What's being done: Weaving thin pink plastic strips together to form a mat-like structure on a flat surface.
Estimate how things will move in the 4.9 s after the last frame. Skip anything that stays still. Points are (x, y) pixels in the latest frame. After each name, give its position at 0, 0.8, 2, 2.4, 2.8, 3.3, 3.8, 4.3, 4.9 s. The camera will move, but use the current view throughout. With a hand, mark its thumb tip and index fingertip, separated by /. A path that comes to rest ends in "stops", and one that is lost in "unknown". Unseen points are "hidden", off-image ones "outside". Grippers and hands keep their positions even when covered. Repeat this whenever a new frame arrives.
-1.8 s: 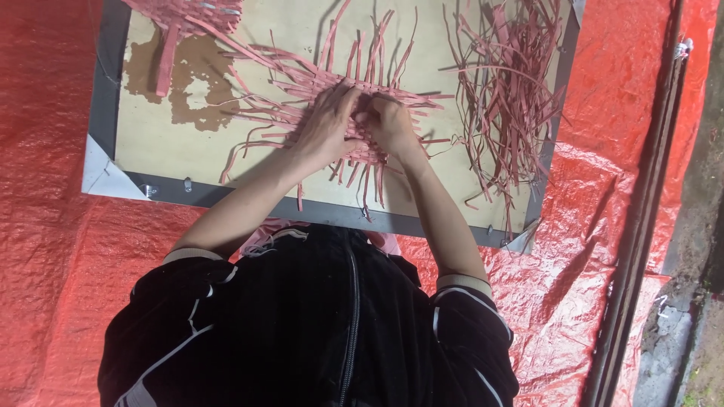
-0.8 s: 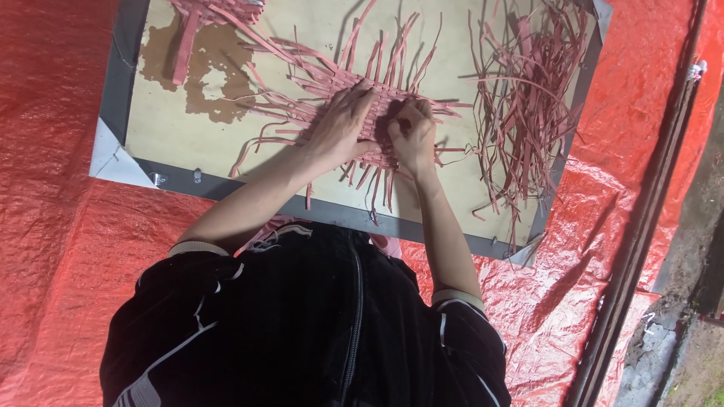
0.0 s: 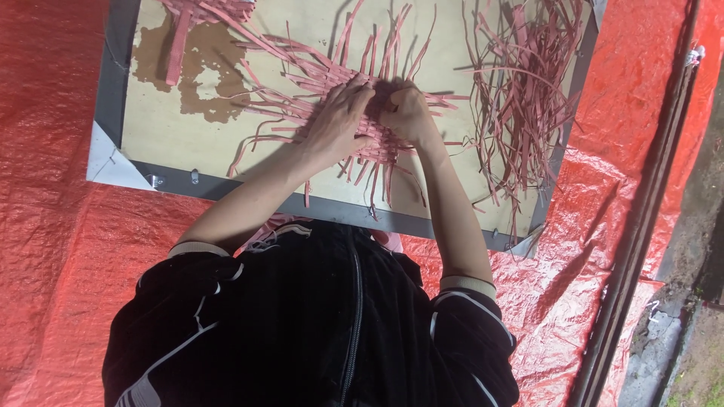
left hand: (370, 142)/(372, 92) (371, 143)/(371, 92) (369, 144)/(370, 103) (369, 144)/(370, 105) (369, 145)/(369, 108) (371, 145)/(371, 109) (370, 145)/(371, 107) (363, 125)/(366, 115) (365, 110)/(365, 106)

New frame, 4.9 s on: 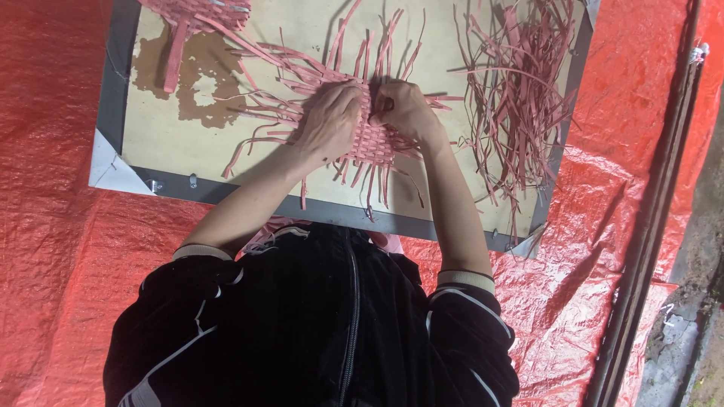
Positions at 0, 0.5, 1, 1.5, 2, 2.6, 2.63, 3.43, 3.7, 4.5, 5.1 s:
left hand: (358, 113)/(358, 109) (344, 124)/(351, 112) (351, 121)/(349, 118) (341, 115)/(354, 111) (340, 122)/(361, 119) (349, 114)/(352, 103) (348, 112)/(353, 99) (341, 102)/(353, 90) (343, 135)/(342, 115) (344, 137)/(342, 119) (301, 161)/(298, 160)
right hand: (375, 125)/(377, 114) (381, 129)/(378, 117) (384, 127)/(380, 118) (395, 127)/(391, 119) (400, 126)/(396, 120) (396, 127)/(392, 120) (397, 127)/(392, 120) (360, 119)/(348, 112) (356, 123)/(346, 115) (361, 118)/(356, 117) (375, 111)/(370, 111)

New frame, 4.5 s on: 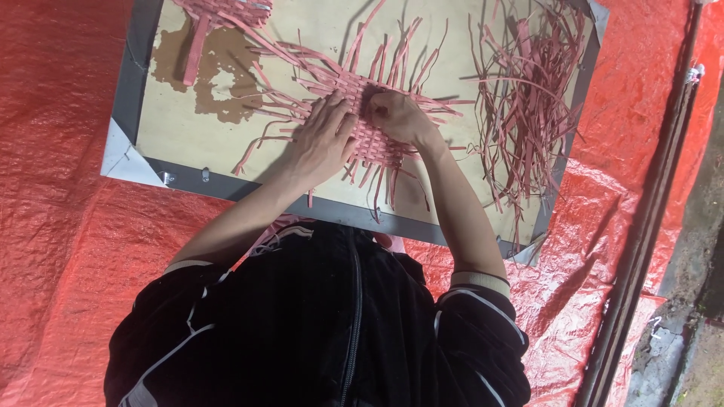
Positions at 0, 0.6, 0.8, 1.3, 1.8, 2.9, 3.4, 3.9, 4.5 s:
partly woven pink strip mat: (363, 119) (377, 112) (371, 117) (378, 121) (378, 118) stops
left hand: (355, 138)/(354, 119) (314, 159)/(311, 158) (323, 158)/(340, 126) (363, 119)/(352, 111) (358, 114)/(346, 138) (362, 121)/(350, 128) (366, 122)/(354, 118) (363, 120)/(353, 105) (324, 138)/(323, 118)
right hand: (372, 120)/(367, 118) (388, 113)/(383, 112) (387, 117)/(385, 119) (383, 125)/(381, 123) (382, 119)/(386, 121) (385, 124)/(388, 121) (382, 127)/(378, 122) (378, 116)/(387, 114) (355, 139)/(359, 128)

